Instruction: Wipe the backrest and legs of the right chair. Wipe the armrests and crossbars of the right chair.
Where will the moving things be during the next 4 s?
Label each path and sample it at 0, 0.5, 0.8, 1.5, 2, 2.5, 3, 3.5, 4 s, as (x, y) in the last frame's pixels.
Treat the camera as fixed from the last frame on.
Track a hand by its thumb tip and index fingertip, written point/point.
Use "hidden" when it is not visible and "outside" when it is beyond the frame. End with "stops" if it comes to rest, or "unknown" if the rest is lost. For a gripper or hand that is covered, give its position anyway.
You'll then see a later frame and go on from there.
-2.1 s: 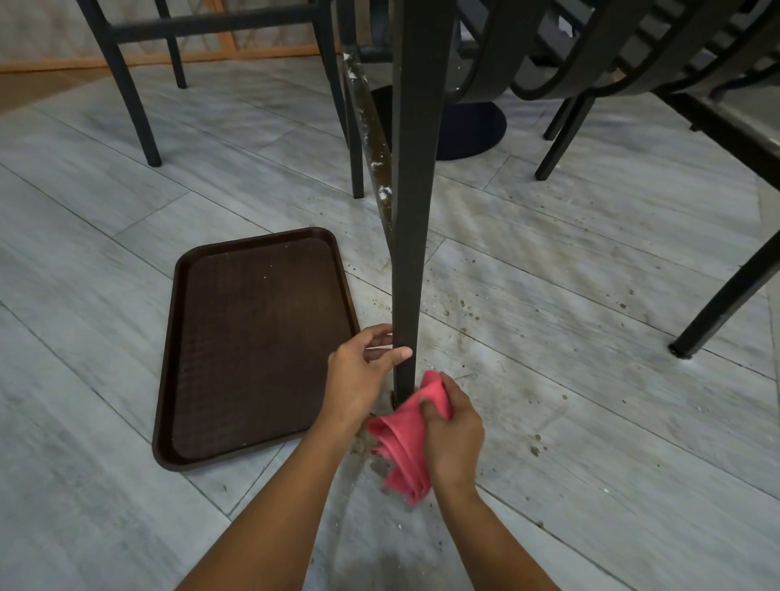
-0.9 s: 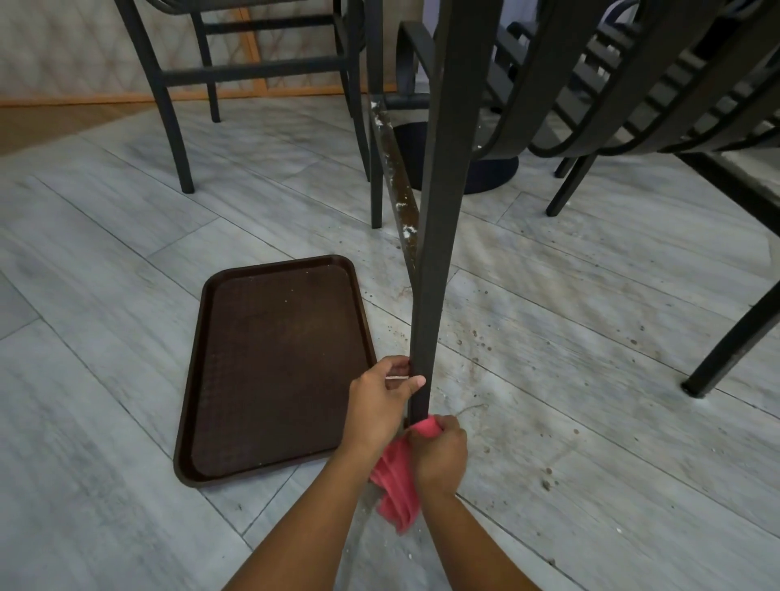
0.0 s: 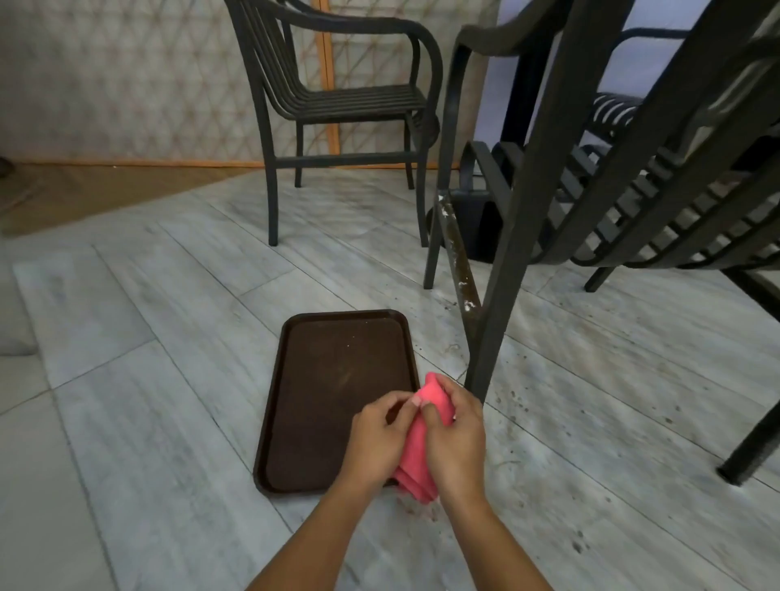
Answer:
pink cleaning cloth: (420, 439) (359, 361) (320, 272) (359, 129) (413, 181) (434, 199) (433, 210) stops
left hand: (417, 397)/(429, 396) (354, 330)/(361, 329) (312, 235)/(324, 234) (351, 114)/(362, 114) (411, 181)/(415, 176) (437, 183)/(435, 168) (441, 184)/(442, 177) stops
right hand: (429, 397)/(433, 367) (359, 327)/(391, 299) (325, 242)/(360, 218) (371, 122)/(395, 103) (422, 171)/(438, 156) (444, 176)/(447, 168) (439, 189)/(445, 186) (438, 192)/(446, 185) (442, 199)/(448, 193)

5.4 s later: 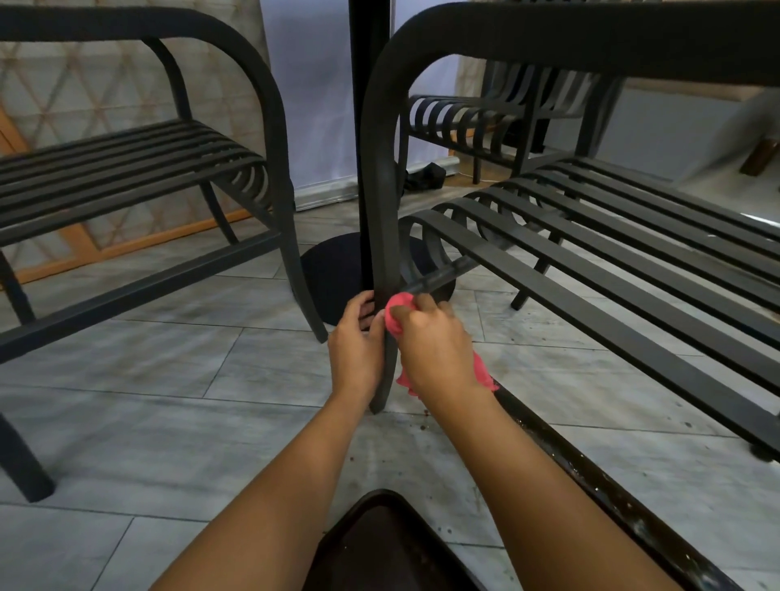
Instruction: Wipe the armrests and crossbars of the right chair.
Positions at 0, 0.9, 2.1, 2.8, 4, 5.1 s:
pink cleaning cloth: (405, 339) (432, 363) (450, 366) (462, 385) (478, 409) (488, 424)
left hand: (383, 309)/(371, 286) (389, 310)/(371, 287) (390, 325)/(405, 312) (388, 331)/(403, 312) (448, 355)/(443, 329) (449, 353)/(444, 330)
right hand: (408, 326)/(401, 301) (435, 354)/(421, 323) (421, 338)/(419, 317) (446, 372)/(443, 340) (479, 349)/(479, 329) (495, 443)/(508, 399)

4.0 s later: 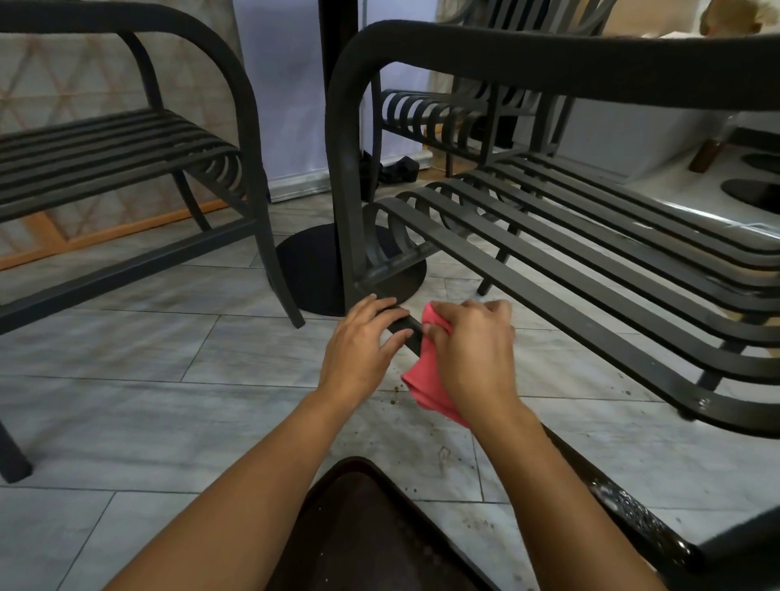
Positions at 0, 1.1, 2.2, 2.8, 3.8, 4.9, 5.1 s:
pink cleaning cloth: (430, 368) (441, 383) (457, 405) (477, 424) (491, 445) (502, 448) (501, 448)
left hand: (407, 325)/(404, 304) (409, 324)/(406, 305) (445, 361)/(446, 344) (446, 360)/(446, 343) (470, 379)/(469, 356) (482, 384)/(475, 369) (479, 383)/(472, 369)
right hand: (431, 316)/(432, 300) (447, 398)/(458, 361) (447, 412)/(456, 355) (473, 423)/(485, 371) (487, 455)/(490, 393) (516, 446)/(514, 403) (512, 443)/(510, 400)

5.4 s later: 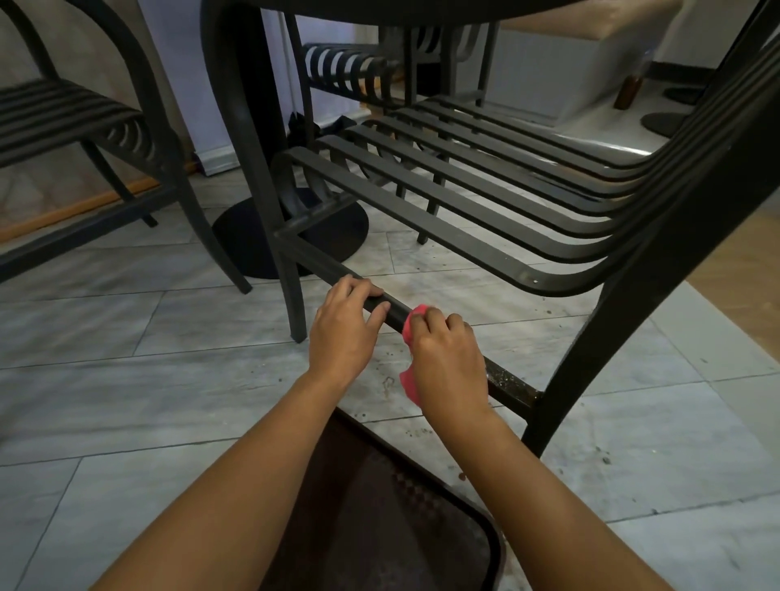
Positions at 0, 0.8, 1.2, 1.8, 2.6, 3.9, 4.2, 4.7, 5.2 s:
pink cleaning cloth: (412, 355) (450, 404) (428, 375) (439, 373) (465, 395) (514, 397) (518, 401) (484, 444) (532, 428)
left hand: (385, 301)/(380, 291) (405, 323)/(400, 305) (420, 331)/(416, 315) (418, 334)/(412, 317) (429, 341)/(417, 316) (447, 356)/(444, 333) (455, 372)/(451, 343) (513, 451)/(505, 406) (535, 436)/(534, 381)
right hand: (414, 351)/(417, 315) (445, 409)/(446, 359) (422, 374)/(426, 321) (436, 374)/(448, 332) (468, 403)/(465, 350) (496, 399)/(506, 363) (499, 407)/(506, 366) (496, 419)/(515, 383) (590, 409)/(632, 374)

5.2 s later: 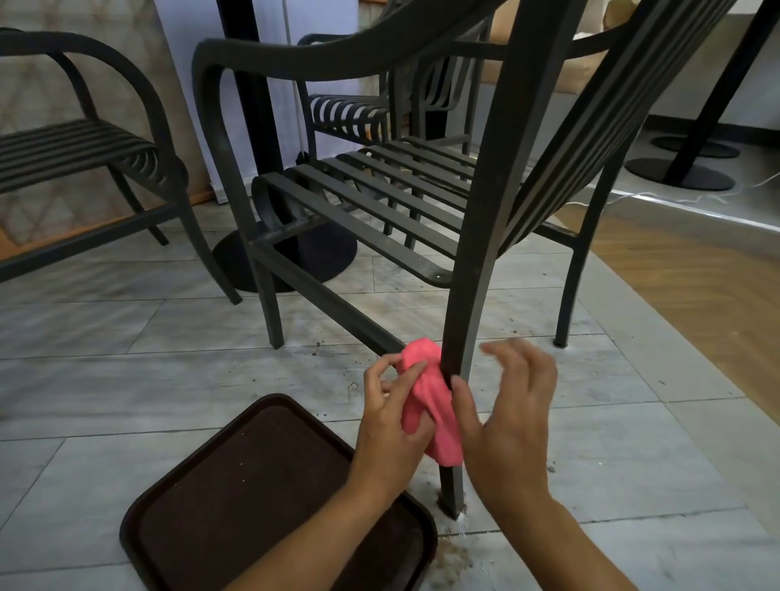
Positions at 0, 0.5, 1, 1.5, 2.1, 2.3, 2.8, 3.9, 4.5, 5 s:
pink cleaning cloth: (430, 400) (433, 405) (435, 405) (435, 413) (449, 456) (425, 435) (439, 406) (438, 416) (446, 450) (437, 432)
left hand: (435, 409)/(432, 358) (438, 405)/(440, 343) (437, 403)/(437, 363) (446, 412)/(434, 382) (447, 451)/(436, 415) (419, 429)/(405, 389) (443, 397)/(446, 358) (461, 413)/(441, 383) (470, 445)/(450, 409) (435, 415)/(404, 410)
right hand: (451, 368)/(481, 339) (447, 347)/(457, 316) (448, 349)/(455, 318) (447, 349)/(456, 319) (447, 352)/(457, 317) (448, 352)/(456, 317) (455, 351)/(460, 322) (453, 352)/(457, 318) (476, 384)/(476, 360) (407, 487)/(439, 441)

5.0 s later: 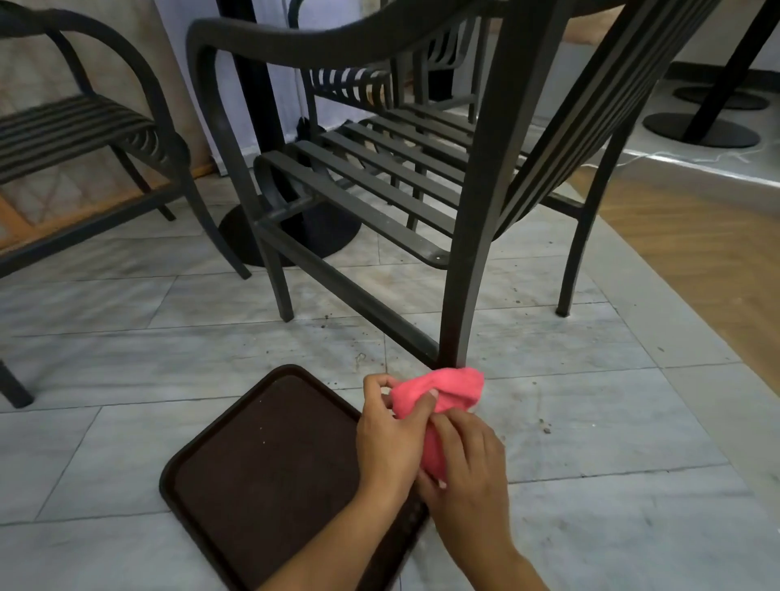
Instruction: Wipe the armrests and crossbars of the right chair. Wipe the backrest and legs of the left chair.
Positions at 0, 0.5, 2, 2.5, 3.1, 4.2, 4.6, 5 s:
pink cleaning cloth: (436, 405) (481, 411) outside outside outside outside (709, 1) (702, 12)
left hand: (434, 389)/(406, 384) (462, 401)/(472, 404) outside outside outside (684, 59)/(727, 7) (675, 67)/(719, 11) (674, 67)/(713, 14)
right hand: (409, 452)/(438, 412) (465, 436)/(487, 369) outside outside outside outside (698, 19)/outside (695, 28)/outside

